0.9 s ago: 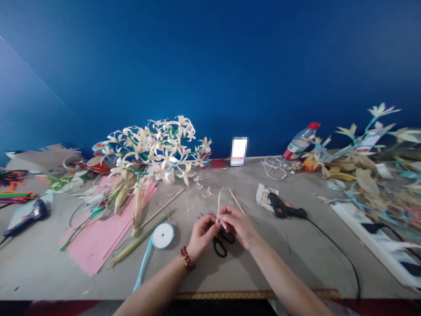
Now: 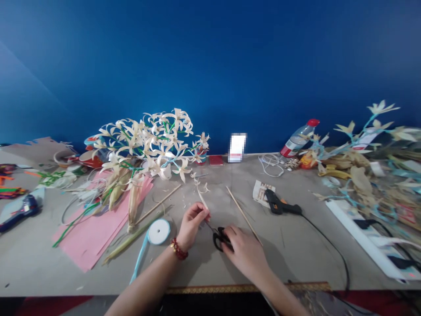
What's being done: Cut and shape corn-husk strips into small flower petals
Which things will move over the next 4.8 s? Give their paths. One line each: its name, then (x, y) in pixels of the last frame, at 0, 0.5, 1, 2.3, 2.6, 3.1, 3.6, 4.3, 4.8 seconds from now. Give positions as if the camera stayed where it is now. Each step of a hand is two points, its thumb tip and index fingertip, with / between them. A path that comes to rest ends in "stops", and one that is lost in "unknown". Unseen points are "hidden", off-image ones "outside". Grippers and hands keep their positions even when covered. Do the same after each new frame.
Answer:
black-handled scissors: (218, 235) (235, 235) (217, 238) (227, 246) (226, 244) (225, 243) (229, 243) (232, 225) (234, 222)
pale corn-husk strip: (203, 200) (200, 199) (201, 201) (214, 204) (216, 205) (215, 206) (216, 218) (223, 232) (222, 228)
left hand: (208, 210)/(206, 212) (206, 209)/(203, 211) (207, 208)/(204, 213) (214, 217)/(213, 224) (215, 220)/(214, 227) (215, 220)/(214, 226) (216, 220)/(214, 228) (225, 237)/(219, 242) (222, 228)/(219, 229)
right hand: (226, 243)/(225, 239) (238, 241)/(235, 239) (219, 245)/(218, 245) (224, 254)/(232, 255) (223, 249)/(230, 253) (222, 249)/(230, 253) (226, 248)/(234, 255) (222, 234)/(230, 228) (223, 227)/(230, 224)

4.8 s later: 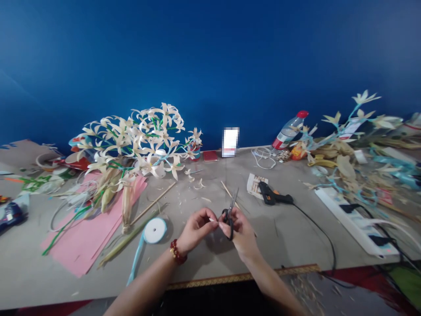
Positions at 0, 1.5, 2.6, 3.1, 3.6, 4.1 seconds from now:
black-handled scissors: (229, 215) (230, 239) (228, 228) (234, 219) (230, 225) (228, 241)
pale corn-husk strip: (218, 222) (207, 216) (211, 216) (217, 223) stops
right hand: (218, 221)/(225, 218) (225, 248)/(236, 244) (227, 234)/(233, 235) (223, 228)/(228, 221) (220, 231)/(227, 227) (223, 249)/(231, 247)

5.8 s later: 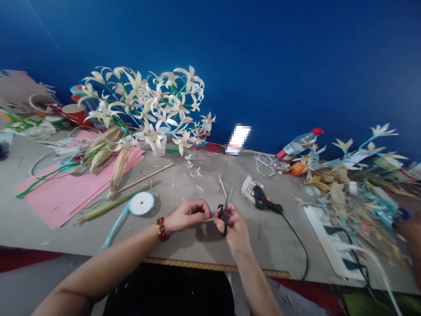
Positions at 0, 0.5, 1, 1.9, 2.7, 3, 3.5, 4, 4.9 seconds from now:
black-handled scissors: (225, 211) (223, 210) (216, 229) (212, 227) (213, 228) (215, 228) (219, 221) (199, 212) (192, 210)
pale corn-husk strip: (210, 219) (207, 209) (202, 206) (201, 204) (202, 205) (201, 205) (201, 206) (200, 207) (203, 200)
left hand: (210, 215)/(208, 218) (209, 211)/(205, 212) (207, 209)/(202, 210) (205, 205)/(201, 208) (206, 208)/(201, 208) (206, 208)/(201, 209) (207, 208)/(201, 209) (203, 203)/(203, 205) (202, 203)/(204, 200)
right hand: (213, 217)/(219, 213) (211, 215)/(217, 212) (211, 236)/(217, 233) (209, 229)/(210, 232) (211, 232)/(215, 236) (211, 233)/(217, 235) (216, 222)/(221, 228) (196, 216)/(199, 212) (207, 194)/(210, 202)

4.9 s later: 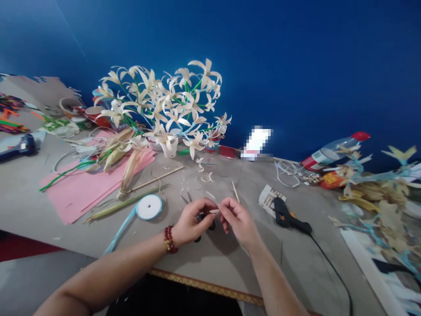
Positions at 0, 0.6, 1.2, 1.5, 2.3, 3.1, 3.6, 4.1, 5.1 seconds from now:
left hand: (213, 214)/(215, 210) (211, 209)/(210, 211) (201, 199)/(203, 200) (210, 208)/(212, 213) (211, 212)/(213, 214) (208, 207)/(209, 214) (209, 208)/(210, 214) (208, 207)/(210, 210) (209, 210)/(209, 215)

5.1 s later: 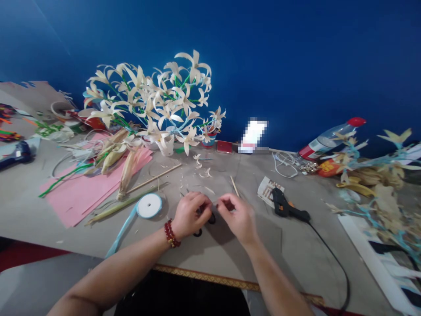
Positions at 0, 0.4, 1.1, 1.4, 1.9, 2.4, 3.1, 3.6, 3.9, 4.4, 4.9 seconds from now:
pale corn-husk strip: (215, 205) (212, 205) (217, 201) (212, 203) (212, 203) (212, 204) (221, 200) (221, 198) (212, 203) (218, 198) (214, 200)
left hand: (208, 205)/(208, 210) (208, 204)/(208, 209) (207, 203)/(207, 209) (207, 204)/(207, 209) (208, 205)/(207, 210) (208, 205)/(207, 210) (206, 204)/(205, 209) (206, 204)/(206, 209) (209, 205)/(211, 206) (200, 198)/(203, 202) (203, 200)/(204, 205)
right hand: (222, 201)/(220, 204) (216, 204)/(214, 207) (220, 201)/(219, 203) (215, 204)/(213, 204) (215, 206)/(213, 205) (215, 205)/(213, 206) (224, 200)/(222, 202) (224, 200)/(222, 199) (216, 204)/(214, 207) (224, 201)/(223, 206) (220, 202)/(218, 206)

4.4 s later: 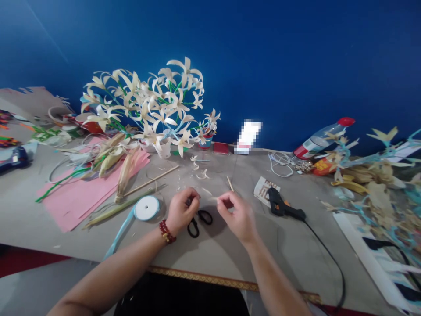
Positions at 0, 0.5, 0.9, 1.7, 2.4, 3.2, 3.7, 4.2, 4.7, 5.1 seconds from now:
pale corn-husk strip: (214, 198) (210, 201) (209, 206) (212, 202) (209, 205) (212, 203) (210, 202) (214, 198) (207, 203) (220, 199)
left hand: (197, 199)/(200, 203) (200, 201)/(201, 206) (204, 204)/(205, 210) (198, 200)/(201, 201) (205, 205)/(206, 208) (196, 197)/(199, 199) (197, 200)/(200, 201) (196, 198)/(199, 202) (204, 205)/(205, 209) (202, 205)/(202, 210)
right hand: (220, 202)/(219, 206) (216, 203)/(214, 207) (213, 206)/(211, 210) (215, 204)/(214, 208) (212, 206)/(211, 210) (216, 205)/(215, 208) (216, 204)/(214, 208) (218, 202)/(216, 204) (211, 207)/(209, 205) (222, 198)/(220, 201)

